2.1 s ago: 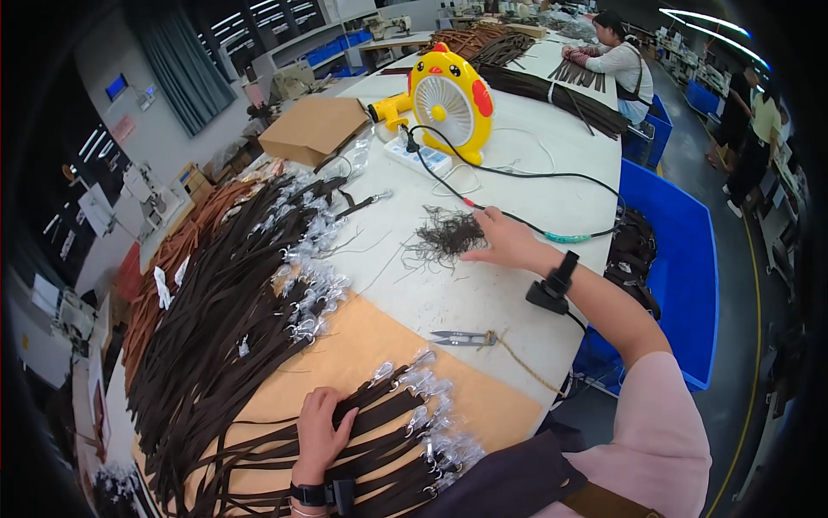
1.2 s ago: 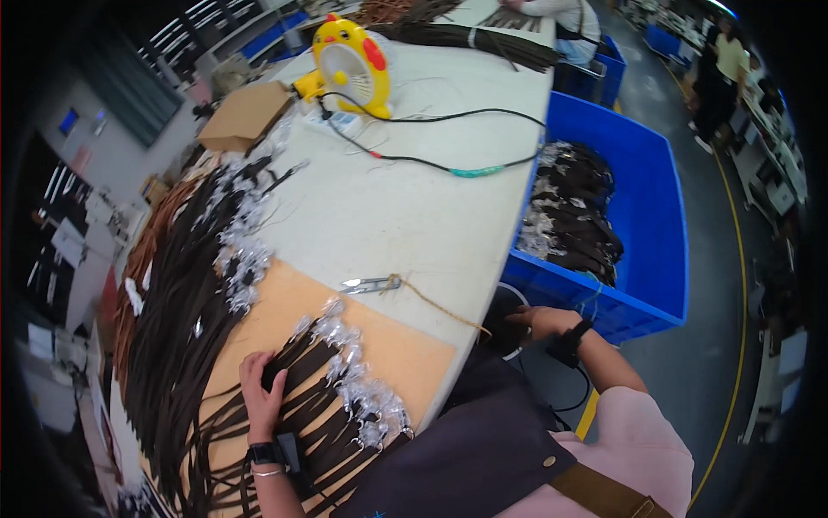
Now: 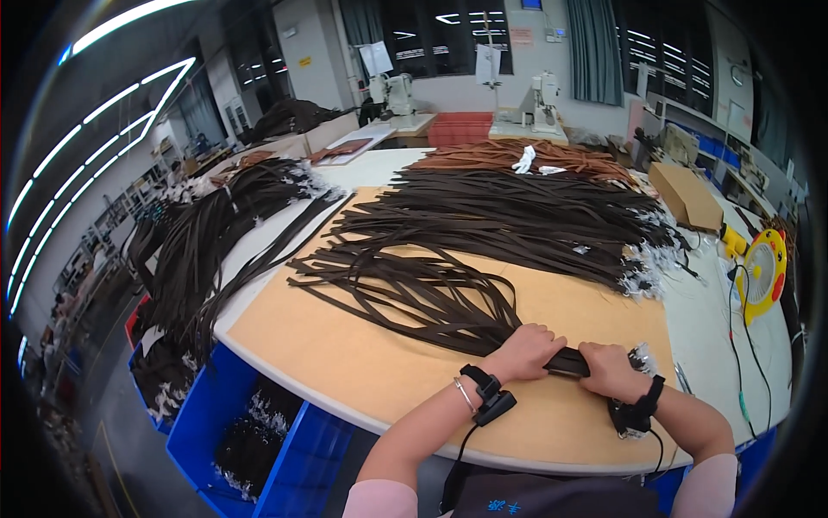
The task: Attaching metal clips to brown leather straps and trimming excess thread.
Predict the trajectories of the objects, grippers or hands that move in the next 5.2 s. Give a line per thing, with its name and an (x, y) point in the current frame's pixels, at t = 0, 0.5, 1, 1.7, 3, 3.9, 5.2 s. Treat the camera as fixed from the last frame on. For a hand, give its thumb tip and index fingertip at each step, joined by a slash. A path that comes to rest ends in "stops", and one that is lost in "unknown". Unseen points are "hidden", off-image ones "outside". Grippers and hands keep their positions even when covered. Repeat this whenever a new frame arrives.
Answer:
bundle of dark brown straps with clips: (472, 324) (323, 132) (146, 163) (232, 217) (248, 221) stops
metal thread snips: (682, 379) (682, 379) (682, 379) (682, 379) (682, 379) (701, 307) (635, 351)
small batch of dark brown straps with clips: hidden hidden hidden hidden hidden (567, 264) (546, 270)
left hand: (543, 367)/(563, 339) (364, 187)/(333, 153) (139, 348)/(127, 339) (167, 331)/(159, 320) (446, 289)/(458, 246) (556, 271)/(572, 252) (583, 360)/(590, 339)
right hand: (583, 378)/(586, 357) outside unknown

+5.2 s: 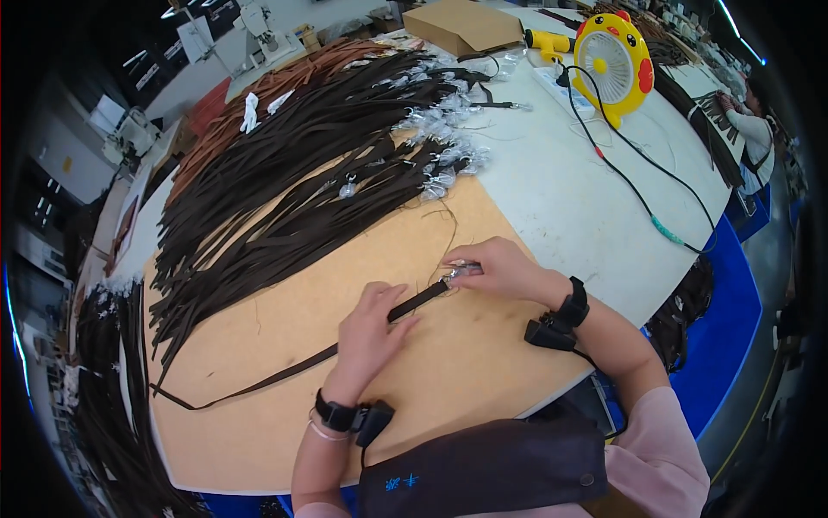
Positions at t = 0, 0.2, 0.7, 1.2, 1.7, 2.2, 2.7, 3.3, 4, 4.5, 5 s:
metal thread snips: (463, 269) (456, 271) (442, 273) (448, 285) (447, 287) (448, 286) (446, 289) (465, 270) (472, 259) (480, 241) (485, 261)
dark brown strap with metal clip: (308, 364) (314, 362) (314, 360) (317, 355) (319, 355) (318, 356) (319, 355) (315, 357) (318, 344) (322, 330) (328, 328)
left hand: (403, 318)/(395, 290) (443, 297)/(431, 284) (425, 288)/(421, 288) (424, 297)/(431, 291) (427, 292)/(429, 289) (390, 288)/(393, 284) (426, 297)/(427, 292) (361, 274)/(360, 265) (416, 303)/(414, 291) (415, 298)/(412, 286) (450, 290)/(445, 284)
right hand: (457, 281)/(451, 266) (451, 282)/(453, 276) (455, 289)/(454, 272) (458, 298)/(457, 284) (456, 299)/(450, 286) (454, 297)/(450, 285) (454, 299)/(449, 286) (455, 287)/(445, 270) (464, 269)/(466, 258) (472, 251)/(477, 243) (473, 281)/(471, 268)

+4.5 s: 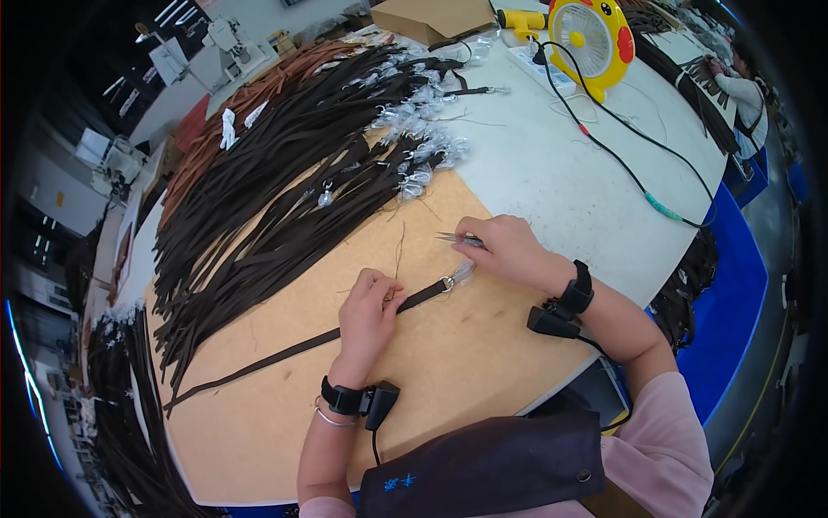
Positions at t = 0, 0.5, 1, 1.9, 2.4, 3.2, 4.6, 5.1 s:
metal thread snips: (463, 240) (470, 261) (470, 259) (447, 285) (449, 285) (442, 288) (410, 327) (454, 268)
dark brown strap with metal clip: (314, 342) (320, 339) (319, 336) (319, 336) (318, 335) (317, 337) (301, 372) (304, 375)
left hand: (404, 301)/(400, 290) (439, 290)/(433, 285) (401, 280)/(397, 259) (420, 287)/(424, 284) (423, 294)/(427, 286) (420, 291)/(426, 286) (355, 341)/(355, 338) (355, 338)/(356, 337)
right hand: (457, 249)/(463, 239) (461, 279)/(458, 266) (462, 274)/(463, 265) (455, 291)/(458, 283) (453, 294)/(448, 281) (448, 293)/(443, 284) (418, 322)/(415, 313) (436, 277)/(442, 277)

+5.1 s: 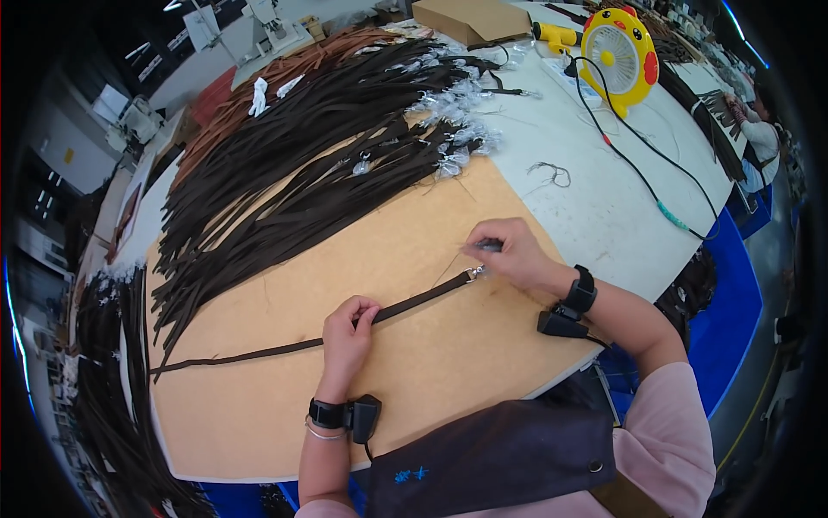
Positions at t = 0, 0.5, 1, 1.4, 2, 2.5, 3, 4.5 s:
metal thread snips: (485, 245) (540, 185) (488, 181) (405, 189) (504, 217) (497, 233) (503, 233) (485, 241)
dark brown strap with metal clip: (316, 343) (321, 341) (332, 347) stops
dark brown strap with metal clip: hidden hidden hidden (340, 219) (338, 279) (339, 309) (356, 299) (344, 250)
left hand: (375, 309)/(376, 309) (373, 315)/(371, 313) (330, 238)/(328, 220) (329, 217)/(327, 218) (141, 335)/(141, 339) (431, 282)/(431, 260) (479, 259)/(477, 246) (466, 243)/(462, 238)
right hand: (467, 252)/(472, 252) (533, 186)/(530, 180) (491, 182)/(485, 178) (412, 194)/(409, 188) (514, 221)/(510, 213) (492, 247)/(494, 235) (497, 250)/(504, 240) (493, 248)/(494, 239)

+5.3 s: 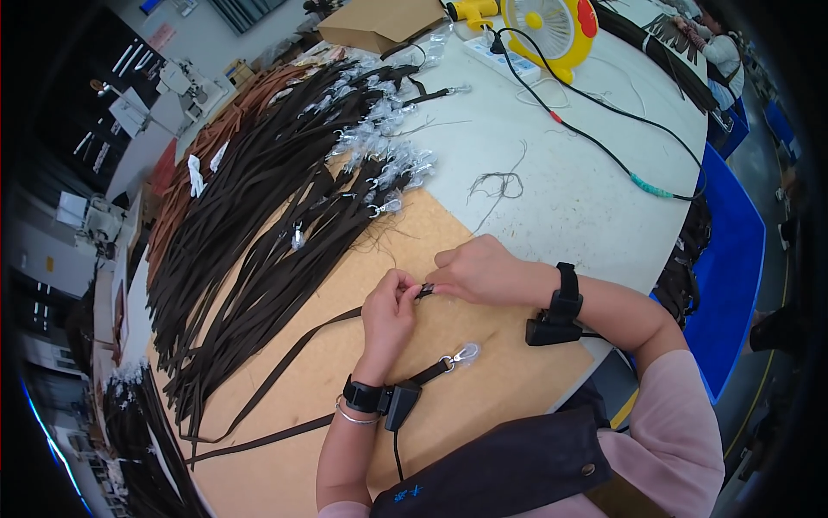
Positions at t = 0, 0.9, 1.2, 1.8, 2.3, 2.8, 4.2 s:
metal thread snips: (431, 287) (447, 276) (458, 288) (443, 293) stops
dark brown strap with metal clip: (300, 343) (294, 351) (300, 363) (308, 366) stops
left hand: (415, 286)/(411, 287) (406, 300)/(397, 287) (429, 318)/(413, 302) (427, 304)/(423, 299) (425, 299)/(422, 296) (420, 300)/(416, 298) (423, 307)/(419, 305)
right hand: (440, 295)/(448, 286) (448, 298)/(455, 276) (453, 305)/(456, 288) stops

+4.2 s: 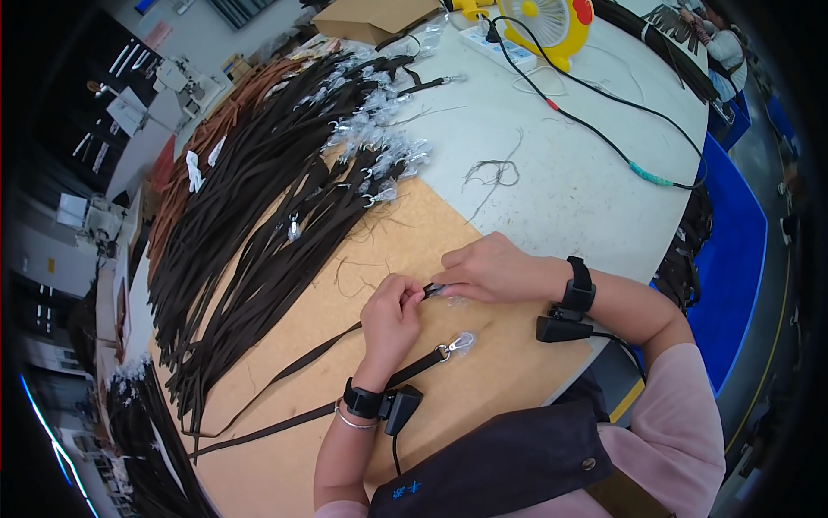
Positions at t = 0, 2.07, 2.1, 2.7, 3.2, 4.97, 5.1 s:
metal thread snips: (436, 287) (427, 277) (429, 277) (457, 241) (436, 259) (370, 261) (435, 217)
dark brown strap with metal clip: (308, 357) (333, 396) (333, 395) (335, 399) (326, 408) (344, 396) (344, 396)
left hand: (419, 296)/(415, 294) (404, 283)/(414, 285) (404, 284)/(414, 287) (400, 281)/(412, 288) (337, 274)/(402, 256) (327, 299)/(316, 283) (313, 295)/(302, 278)
right hand: (449, 298)/(440, 284) (427, 290)/(427, 269) (428, 289)/(427, 270) (438, 247)/(439, 236) (423, 278)/(425, 274) (369, 272)/(369, 284) (421, 222)/(420, 236)

